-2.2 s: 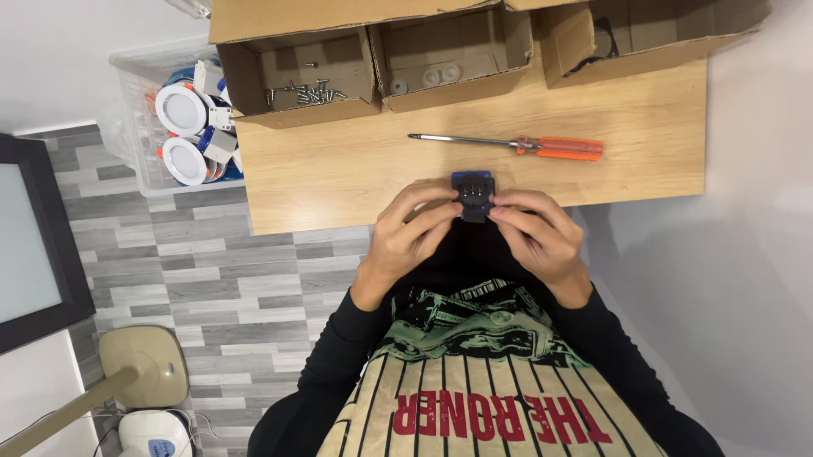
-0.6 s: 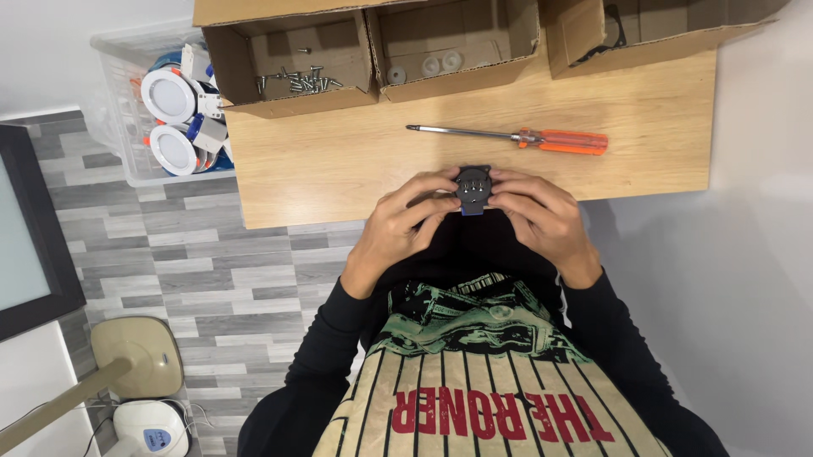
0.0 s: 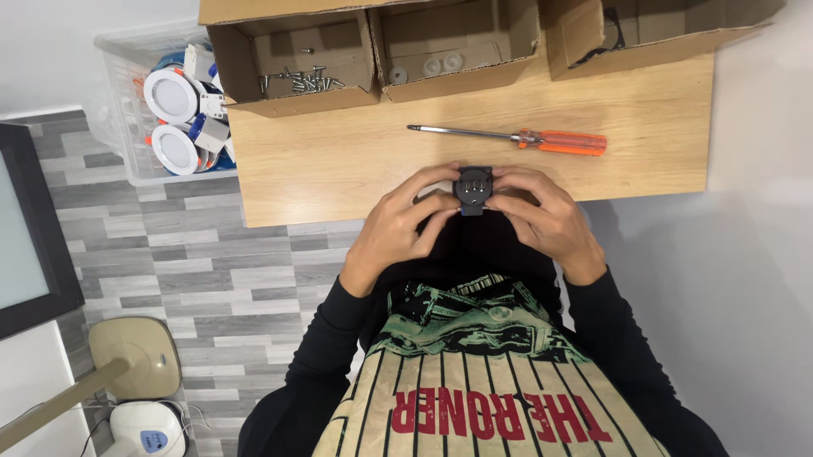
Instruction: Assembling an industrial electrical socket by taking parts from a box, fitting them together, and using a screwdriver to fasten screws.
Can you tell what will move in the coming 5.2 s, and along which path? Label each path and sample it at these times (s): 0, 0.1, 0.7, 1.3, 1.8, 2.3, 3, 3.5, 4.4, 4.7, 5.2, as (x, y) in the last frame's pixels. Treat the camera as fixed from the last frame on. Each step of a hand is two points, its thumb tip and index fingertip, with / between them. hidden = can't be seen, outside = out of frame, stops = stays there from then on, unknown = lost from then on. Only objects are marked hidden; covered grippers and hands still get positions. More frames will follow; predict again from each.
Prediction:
blue socket cover with black terminal insert: (474, 189) (473, 190) (473, 186) (473, 189) (472, 188) (467, 193) (414, 199) (413, 192) (476, 192) (481, 189) (482, 185)
black rubber gasket: (474, 188) (473, 190) (473, 186) (472, 190) (472, 190) (467, 195) (414, 201) (413, 194) hidden hidden hidden
white socket housing: hidden hidden hidden outside outside outside (498, 184) (482, 187) stops
left hand: (458, 207)/(460, 207) (468, 220)/(462, 207) (479, 217)/(458, 176) (477, 221)/(455, 174) (476, 221)/(455, 177) (473, 223)/(451, 178) (441, 233)/(389, 186) (440, 224)/(384, 185) (488, 224)/(470, 168) (489, 222)/(492, 180) (495, 217)/(489, 183)
right hand: (490, 197)/(485, 198) (490, 199)/(487, 199) (495, 203)/(487, 199) outside outside outside (476, 216)/(502, 152) (464, 219)/(485, 154) (463, 221)/(485, 149) (466, 222)/(494, 144) (468, 219)/(496, 142)

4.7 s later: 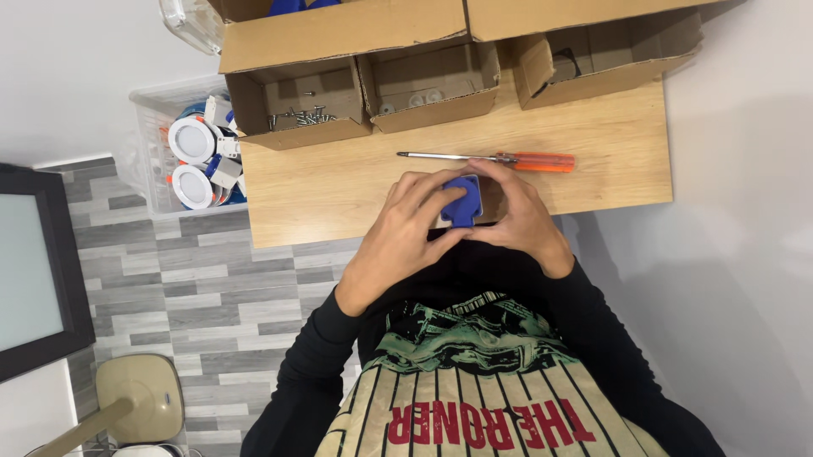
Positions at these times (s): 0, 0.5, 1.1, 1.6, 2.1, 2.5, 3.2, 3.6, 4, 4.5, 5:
blue socket cover with black terminal insert: (461, 201) (462, 197) (460, 198) (457, 198) (458, 197) (457, 196) (459, 215) (460, 202) (455, 198) (462, 207) (464, 218)
white socket housing: (466, 202) (464, 200) (460, 202) (456, 203) (457, 201) (458, 202) (454, 210) (452, 214) (447, 210) (456, 212) (458, 211)
small white cable grommet: hidden hidden hidden hidden hidden (451, 69) (504, 212) (504, 216) (487, 218) (489, 218) hidden
left hand: (469, 229)/(467, 190) (473, 223)/(465, 193) (476, 224)/(464, 194) (473, 104)/(419, 109) (478, 130)/(438, 85) (456, 109)/(452, 64) (499, 235)/(505, 200) (460, 232)/(478, 208) (464, 224)/(467, 191) (480, 230)/(465, 197) (483, 239)/(464, 214)
right hand: (451, 234)/(471, 161) (453, 231)/(472, 159) (451, 227)/(469, 162) (447, 240)/(469, 165) (446, 239)/(466, 168) (446, 239)/(467, 168) (504, 219)/(516, 198) (502, 226)/(509, 210) (483, 225)/(487, 212) (489, 220)/(492, 208) (490, 220)/(495, 209)

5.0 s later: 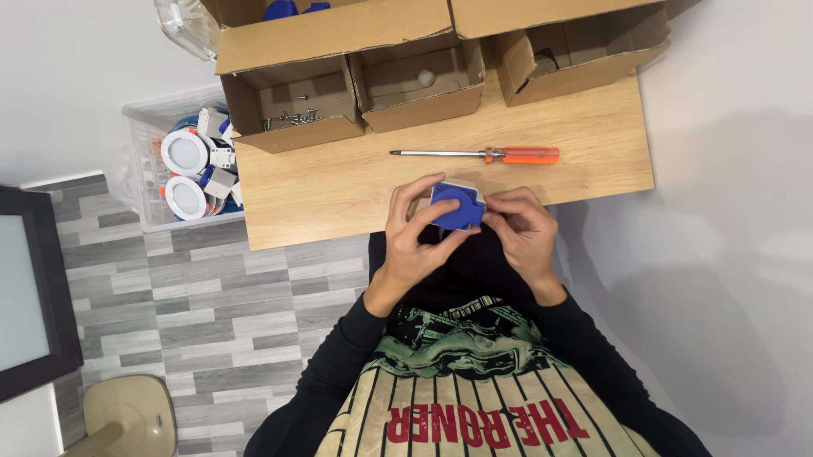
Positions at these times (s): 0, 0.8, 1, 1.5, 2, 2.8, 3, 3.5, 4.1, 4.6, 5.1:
blue socket cover with black terminal insert: (457, 207) (471, 227) (457, 214) (451, 197) (454, 193) (443, 179) stops
white socket housing: (451, 201) (460, 201) (454, 190) (445, 199) (445, 195) (440, 186) (441, 193) stops
orange-handled screwdriver: (488, 154) (488, 154) (488, 154) (483, 157) (487, 138) (331, 77) (323, 81) (387, 99) (517, 174) (539, 182) (531, 177)
small metal screw: (302, 96) (302, 96) (302, 96) (302, 96) (302, 96) (302, 96) (298, 95) (300, 100) (372, 157) (400, 183) (409, 200)
left hand: (477, 225)/(457, 199) (474, 236)/(478, 241) (462, 224)/(461, 217) (464, 224)/(450, 191) (465, 214)/(451, 182) (448, 194)/(438, 168) (451, 200)/(436, 169) (445, 217)/(420, 167) (365, 188)/(358, 161) (394, 204)/(391, 193) (396, 212)/(401, 210)
right hand: (483, 210)/(486, 198) (494, 202)/(484, 199) (500, 190)/(493, 180) (500, 172)/(502, 150) (542, 140)/(568, 117) (367, 91)/(363, 80) (356, 97)/(347, 79) (433, 104)/(449, 82) (586, 168)/(611, 153) (605, 171)/(625, 157) (591, 167)/(614, 136)

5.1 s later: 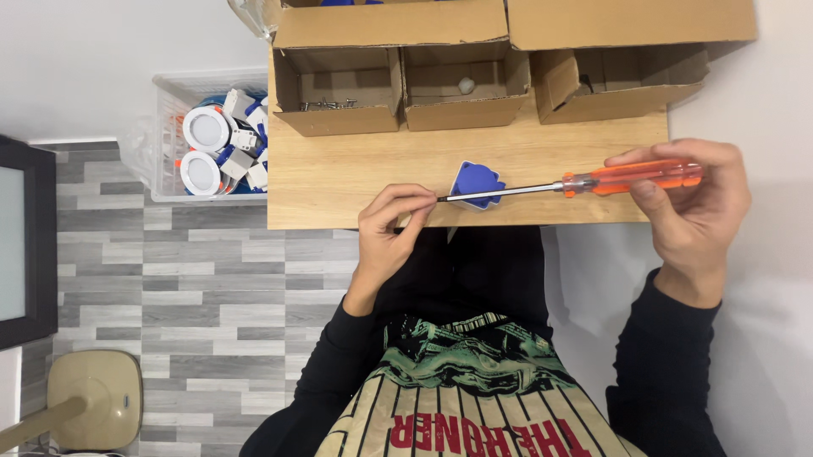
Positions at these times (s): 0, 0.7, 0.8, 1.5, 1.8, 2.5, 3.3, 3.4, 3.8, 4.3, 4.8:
orange-handled screwdriver: (574, 184) (671, 132) (661, 122) (564, 120) (546, 119) (547, 125) (550, 131) (549, 133) (549, 125) stops
small metal screw: (436, 199) (506, 180) (517, 173) (498, 177) (499, 177) (497, 176) (497, 177) (497, 177) hidden hidden hidden
left hand: (430, 204)/(435, 203) (486, 200)/(477, 169) (487, 193)/(481, 158) (503, 218)/(491, 155) (501, 217)/(493, 155) (499, 214)/(495, 159) (498, 212)/(495, 162) stops
right hand: (637, 181)/(663, 154) (808, 95)/(741, 72) (765, 86)/(766, 46) (582, 104)/(609, 12) (546, 115)/(573, 20) (567, 124)/(544, 45) (580, 131)/(548, 52) (566, 147)/(546, 62) (506, 107)/(558, 39) (550, 148)/(552, 60) (492, 125)/(559, 52)

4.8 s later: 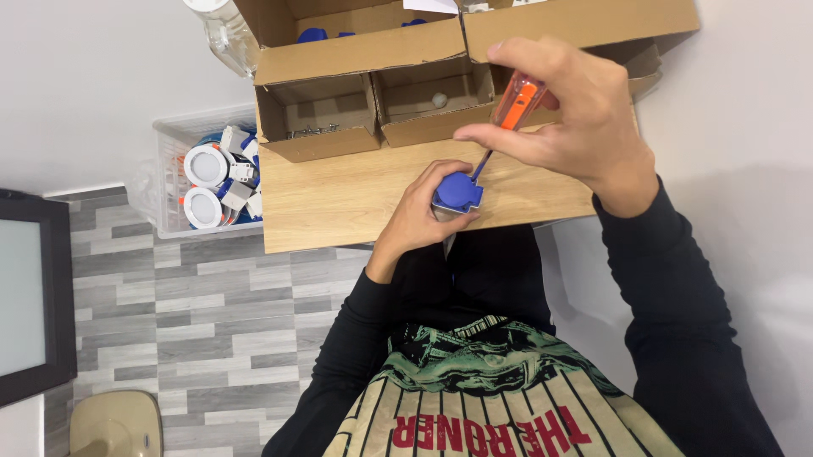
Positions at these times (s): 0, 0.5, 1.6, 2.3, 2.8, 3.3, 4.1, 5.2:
orange-handled screwdriver: (503, 127) (494, 133) (492, 130) (493, 136) (492, 131) (491, 141) (487, 114) (385, 75)
right hand: (453, 131)/(498, 59) (510, 140)/(482, 69) (483, 146)/(478, 70) (516, 133)/(471, 82) (460, 142)/(468, 72) (520, 129)/(485, 98) (464, 124)/(489, 47) (419, 95)/(427, 56)

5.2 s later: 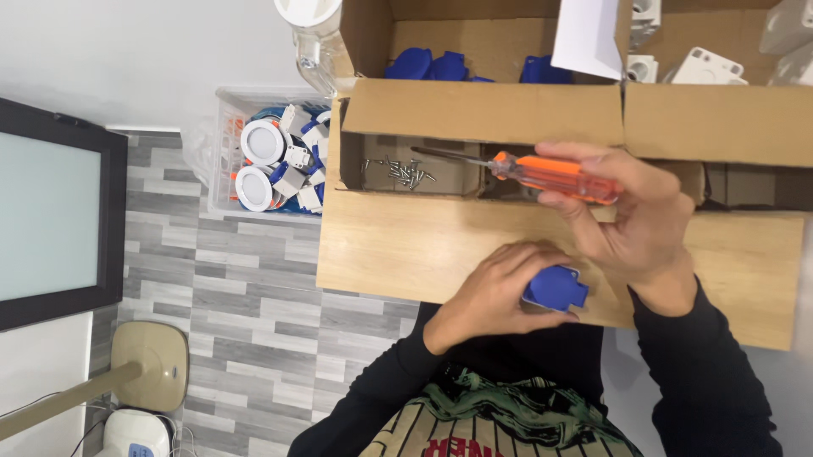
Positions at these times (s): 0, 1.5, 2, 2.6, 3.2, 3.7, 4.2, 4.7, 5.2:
white socket housing: (546, 293) (540, 283) (540, 283) (540, 283) (540, 283) (532, 295) stops
orange-handled screwdriver: (511, 166) (646, 343) outside (692, 379) (732, 380) (806, 421) (761, 389) (726, 395) (703, 369)
small metal screw: hidden (456, 278) (484, 360) (503, 307) (533, 322) (601, 385) (601, 383) (602, 401) (595, 380)
left hand: (572, 327)/(572, 259) (498, 293)/(491, 256) (478, 333)/(486, 313) (501, 293)/(503, 282) (529, 310)/(531, 301) (564, 344)/(579, 294) (545, 332)/(573, 288) (548, 339)/(574, 286) (551, 339)/(575, 291)
right hand: (547, 198)/(578, 164) (729, 392)/(812, 405) outside (792, 434)/outside outside outside outside (801, 395)/outside (672, 338)/outside

